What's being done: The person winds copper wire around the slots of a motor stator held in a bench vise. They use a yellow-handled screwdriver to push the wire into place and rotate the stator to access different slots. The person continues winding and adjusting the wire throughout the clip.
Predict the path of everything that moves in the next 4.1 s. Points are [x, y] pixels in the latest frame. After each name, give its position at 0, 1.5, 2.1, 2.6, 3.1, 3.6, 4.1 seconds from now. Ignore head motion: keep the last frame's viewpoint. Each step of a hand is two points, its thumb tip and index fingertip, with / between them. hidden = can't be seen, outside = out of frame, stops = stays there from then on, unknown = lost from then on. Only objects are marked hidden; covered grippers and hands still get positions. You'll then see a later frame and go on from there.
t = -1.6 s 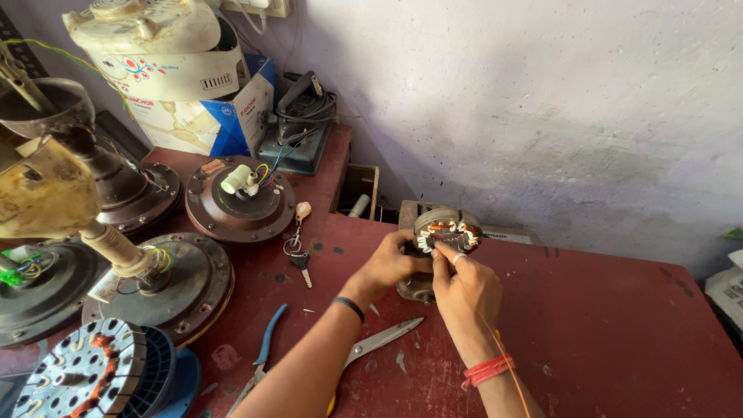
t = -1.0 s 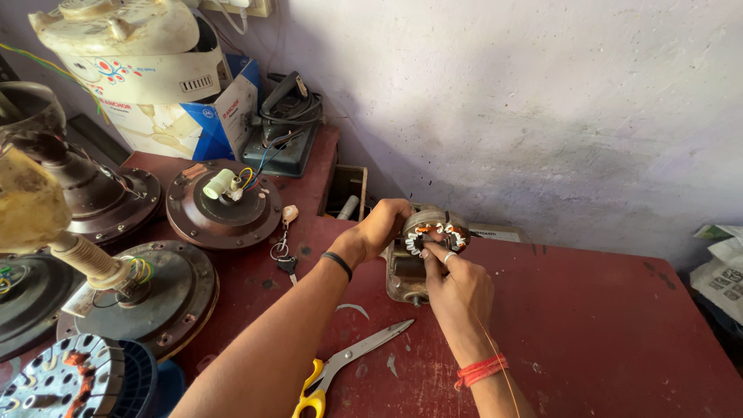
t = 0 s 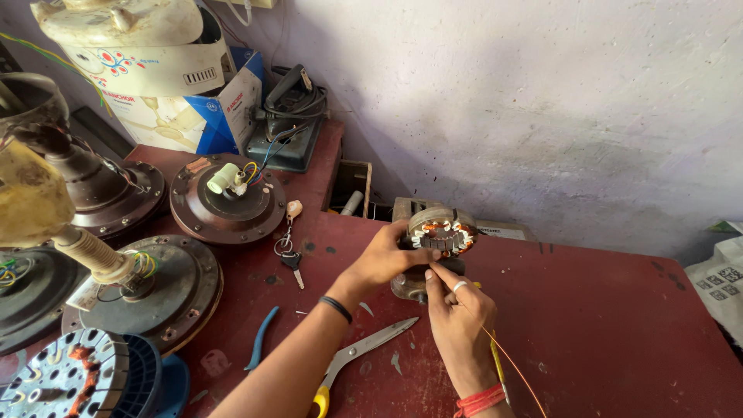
yellow-handled screwdriver: [497, 358] [497, 358] [497, 358] [497, 358] [481, 320] [554, 279] [498, 330]
thin copper wire: [506, 358] [506, 365] [507, 360] [428, 293] hidden hidden hidden
right hand: [430, 274]/[435, 261] [441, 276]/[449, 263] [438, 276]/[443, 271] [426, 316]/[430, 313] [484, 353]/[496, 340] [517, 306]/[523, 292] [467, 298]/[476, 294]

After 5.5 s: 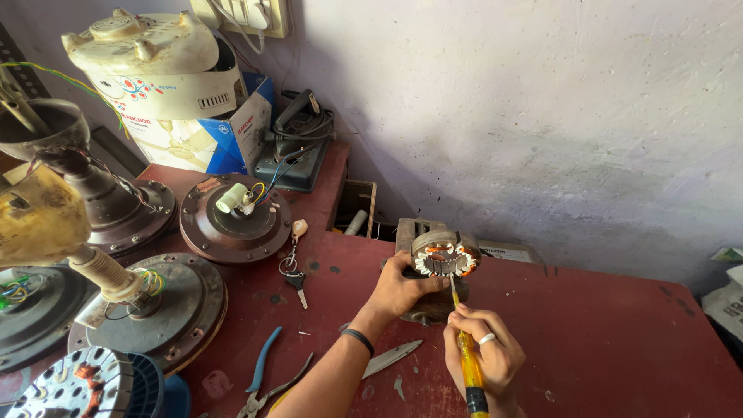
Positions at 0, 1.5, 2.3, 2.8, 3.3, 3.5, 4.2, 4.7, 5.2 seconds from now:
yellow-handled screwdriver: [468, 358] [473, 352] [461, 351] [449, 348] [451, 348] [454, 347] [510, 335] [510, 350] [485, 359]
right hand: [450, 319]/[456, 320] [457, 313]/[461, 298] [445, 315]/[450, 300] [437, 312]/[443, 296] [438, 305]/[442, 292] [439, 307]/[443, 294] [471, 300]/[468, 291] [475, 312]/[473, 302] [467, 327]/[466, 314]

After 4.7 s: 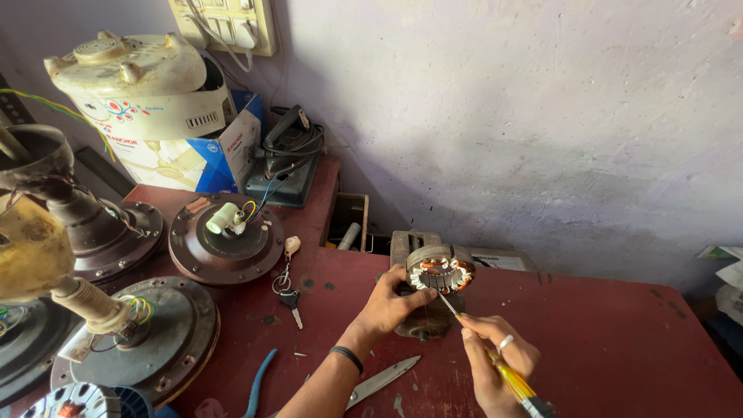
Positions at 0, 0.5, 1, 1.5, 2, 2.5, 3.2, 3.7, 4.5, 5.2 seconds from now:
yellow-handled screwdriver: [502, 367] [476, 377] [466, 368] [462, 366] [491, 396] [506, 375] hidden hidden hidden hidden
thin copper wire: hidden hidden hidden hidden hidden [426, 309] [439, 330] [432, 308] [439, 295] [432, 301]
left hand: [435, 295]/[434, 282] [435, 297]/[430, 282] [441, 300]/[432, 283] [442, 301]/[431, 286] [443, 298]/[432, 282] [423, 331]/[401, 332] [428, 362]/[435, 390] [399, 302]/[412, 314] [426, 295]/[435, 323] [412, 245]/[429, 258]
right hand: [466, 327]/[464, 318] [459, 344]/[458, 330] [451, 340]/[452, 325] [446, 326]/[448, 316] [469, 345]/[468, 340] [499, 384]/[513, 383] [441, 348]/[450, 325] [442, 326]/[438, 310] [447, 293]/[456, 284] [444, 301]/[445, 289]

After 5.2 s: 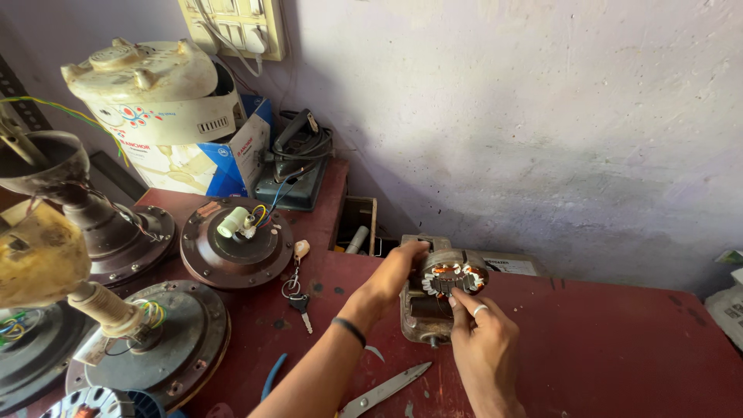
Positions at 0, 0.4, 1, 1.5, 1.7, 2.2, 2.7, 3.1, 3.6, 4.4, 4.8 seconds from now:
thin copper wire: [442, 301] [443, 305] [447, 309] [432, 327] [432, 332] [440, 366] [438, 371] [427, 363] [409, 380] [426, 343] [421, 352]
left hand: [421, 244]/[439, 257] [422, 250]/[441, 264] [442, 298]/[439, 277] [455, 308]/[440, 271] [456, 313]/[443, 270] [455, 319]/[442, 278] [454, 306]/[444, 275] [455, 301]/[439, 272] [450, 301]/[445, 276] [455, 301]/[448, 274] [444, 297]/[439, 276]
right hand: [455, 301]/[455, 289] [452, 299]/[458, 289] [455, 309]/[458, 309] [425, 345]/[433, 343] [423, 353]/[424, 362] [438, 390]/[447, 403] [421, 408]/[431, 400] [419, 417]/[429, 395] [490, 416]/[515, 387] [460, 297]/[456, 273] [456, 298]/[447, 270]

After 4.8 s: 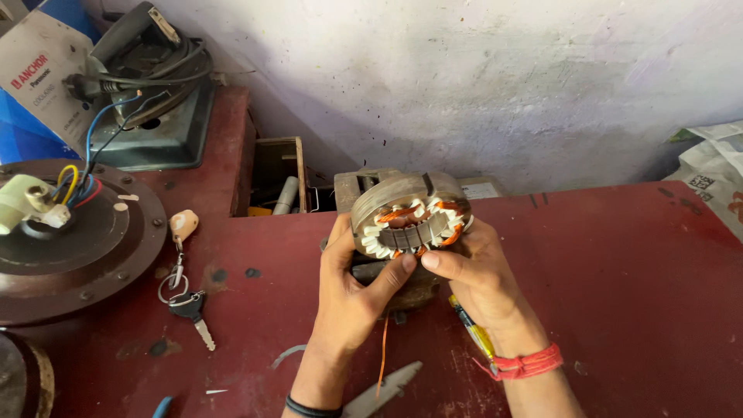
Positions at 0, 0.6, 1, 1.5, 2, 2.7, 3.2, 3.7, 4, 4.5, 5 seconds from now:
thin copper wire: [383, 348] [402, 352] [404, 351] [420, 288] [417, 310] [405, 286] [435, 307] [440, 314] [426, 332] [425, 372] [422, 359]
left hand: [411, 261]/[402, 230] [424, 271]/[420, 244] [428, 274]/[429, 244] [435, 274]/[427, 239] [430, 274]/[426, 240] [399, 265]/[421, 239] [420, 280]/[421, 239] [439, 277]/[422, 239] [433, 281]/[422, 237] [423, 253]/[419, 224] [415, 244]/[417, 214]
right hand: [430, 260]/[415, 221] [441, 267]/[425, 238] [480, 282]/[488, 273] [408, 366]/[385, 346] [381, 404]/[355, 386] [416, 359]/[383, 317] [465, 373]/[451, 366] [447, 297]/[421, 241] [431, 276]/[425, 230] [456, 307]/[435, 250] [430, 272]/[433, 211]

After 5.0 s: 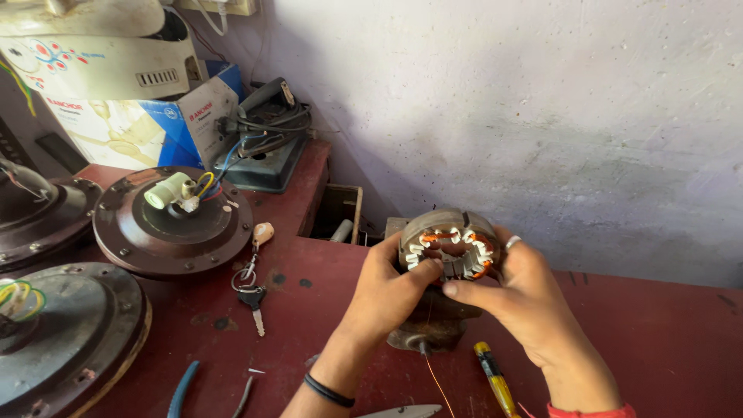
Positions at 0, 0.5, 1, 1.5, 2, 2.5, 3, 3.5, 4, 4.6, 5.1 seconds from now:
thin copper wire: [434, 374] [429, 372] [431, 365] [440, 357] [444, 364] [451, 295] [448, 305] [419, 334] [417, 341] [413, 348] [416, 350]
left hand: [436, 263]/[440, 238] [440, 273]/[436, 251] [437, 284]/[436, 245] [437, 284]/[428, 242] [453, 290]/[434, 259] [455, 291]/[444, 259] [457, 291]/[443, 260] [439, 288]/[442, 244] [443, 287]/[444, 251] [442, 288]/[441, 246] [443, 283]/[441, 238]
right hand: [448, 290]/[455, 236] [451, 286]/[453, 252] [454, 283]/[447, 247] [459, 286]/[449, 254] [479, 306]/[501, 296] [430, 388]/[438, 388] [440, 412]/[438, 410] [459, 292]/[462, 235] [462, 282]/[458, 248] [457, 285]/[457, 258] [458, 282]/[458, 250]

